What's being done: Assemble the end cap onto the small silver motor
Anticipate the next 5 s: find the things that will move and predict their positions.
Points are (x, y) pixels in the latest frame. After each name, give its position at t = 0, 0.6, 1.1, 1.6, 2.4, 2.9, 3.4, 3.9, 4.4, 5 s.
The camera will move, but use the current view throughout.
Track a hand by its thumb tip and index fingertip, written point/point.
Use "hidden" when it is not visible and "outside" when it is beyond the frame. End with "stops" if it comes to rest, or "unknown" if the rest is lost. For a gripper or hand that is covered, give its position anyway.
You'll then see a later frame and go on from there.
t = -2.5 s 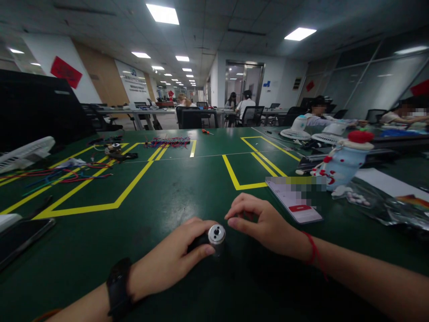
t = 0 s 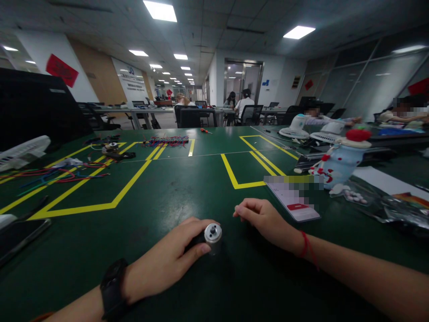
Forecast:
small dark ring-shaped end cap: (214, 228) (228, 231) (231, 240) (224, 228) (213, 227) (213, 227) (229, 242) (232, 242) (217, 224) (212, 228)
right hand: (236, 208)/(234, 217) (231, 233)/(227, 229) (238, 222)/(235, 220) (228, 235)/(223, 229) (250, 189)/(239, 199) (220, 229)/(216, 220) (233, 247)/(231, 243) (239, 207)/(238, 213) (221, 229)/(218, 226) (244, 196)/(241, 206)

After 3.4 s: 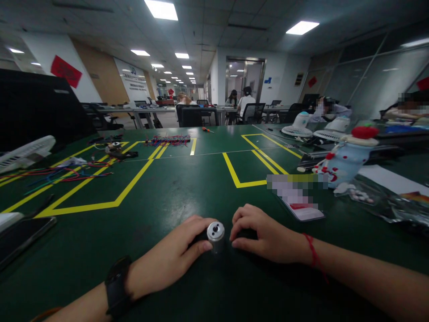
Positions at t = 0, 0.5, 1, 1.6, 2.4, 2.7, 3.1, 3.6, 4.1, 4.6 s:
small dark ring-shaped end cap: (232, 241) (235, 242) (220, 224) (215, 228) (229, 221) (232, 241) (234, 243) (223, 222) (218, 228) (218, 228)
right hand: (236, 247)/(234, 242) (242, 206)/(241, 212) (224, 229)/(221, 225) (247, 196)/(244, 205) (233, 227)/(229, 223) (237, 249)/(229, 243) (247, 200)/(242, 205) (227, 230)/(221, 225) (243, 204)/(240, 212) (230, 228)/(226, 227)

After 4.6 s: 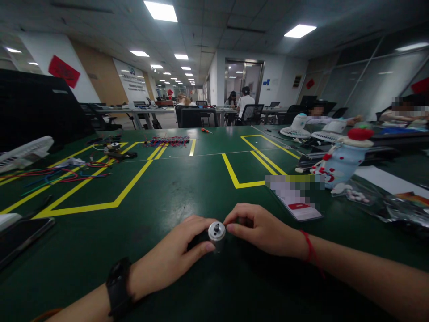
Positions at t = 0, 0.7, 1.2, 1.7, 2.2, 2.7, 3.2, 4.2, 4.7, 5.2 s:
small dark ring-shaped end cap: (217, 226) (217, 226) (223, 232) (228, 237) (234, 243) (238, 242) (221, 224) (214, 229) (214, 229) (226, 212)
right hand: (229, 227)/(225, 226) (223, 229)/(218, 227) outside outside (238, 247)/(232, 245) (247, 225)/(242, 221) (228, 229)/(221, 225) (244, 199)/(240, 206) (221, 223)/(217, 223) (229, 221)/(226, 218)

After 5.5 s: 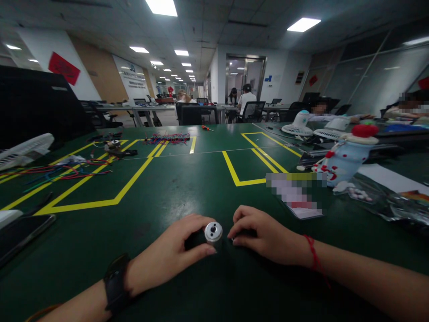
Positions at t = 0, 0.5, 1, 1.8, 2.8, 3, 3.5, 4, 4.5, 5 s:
small dark ring-shaped end cap: (231, 239) (234, 241) (234, 242) (216, 227) (221, 214) (231, 239) (233, 243) (227, 224) (216, 227) (216, 227)
right hand: (236, 244)/(230, 240) (240, 237)/(231, 229) (241, 243)/(236, 236) (236, 210)/(233, 211) (224, 221)/(222, 220) (235, 242)/(231, 238) (247, 195)/(242, 199) (230, 232)/(228, 228) (227, 220)/(220, 218) (244, 193)/(238, 206)

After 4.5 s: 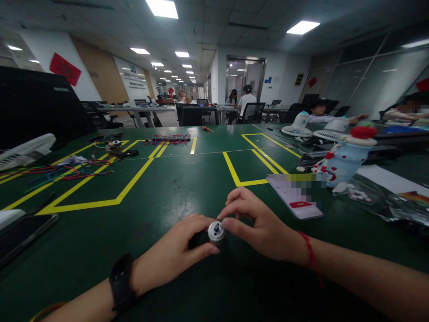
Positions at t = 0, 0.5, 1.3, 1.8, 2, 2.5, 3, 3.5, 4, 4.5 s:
small dark ring-shaped end cap: (217, 226) (217, 226) (234, 235) (235, 240) (235, 240) (220, 221) (218, 226) (218, 226) (234, 242) (234, 240)
right hand: (229, 219)/(222, 218) (244, 193)/(239, 206) (236, 239)/(231, 234) (244, 209)/(234, 213) (254, 184)/(246, 194) (225, 228)/(221, 222) (244, 194)/(241, 200) (232, 218)/(230, 215) (237, 245)/(232, 238) (239, 232)/(232, 224)

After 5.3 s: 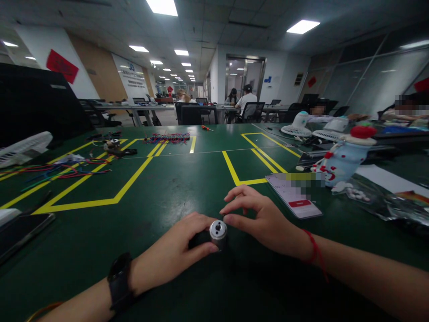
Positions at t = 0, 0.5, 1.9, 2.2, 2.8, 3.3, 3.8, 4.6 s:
small dark ring-shaped end cap: (223, 216) (219, 225) (234, 237) (234, 239) (235, 239) (218, 226) (219, 226) (227, 206)
right hand: (227, 221)/(222, 218) (238, 202)/(231, 201) (238, 238)/(234, 234) (240, 246)/(232, 239) (243, 229)/(238, 221) (223, 233)/(217, 227) (248, 188)/(245, 198) (230, 213)/(230, 216)

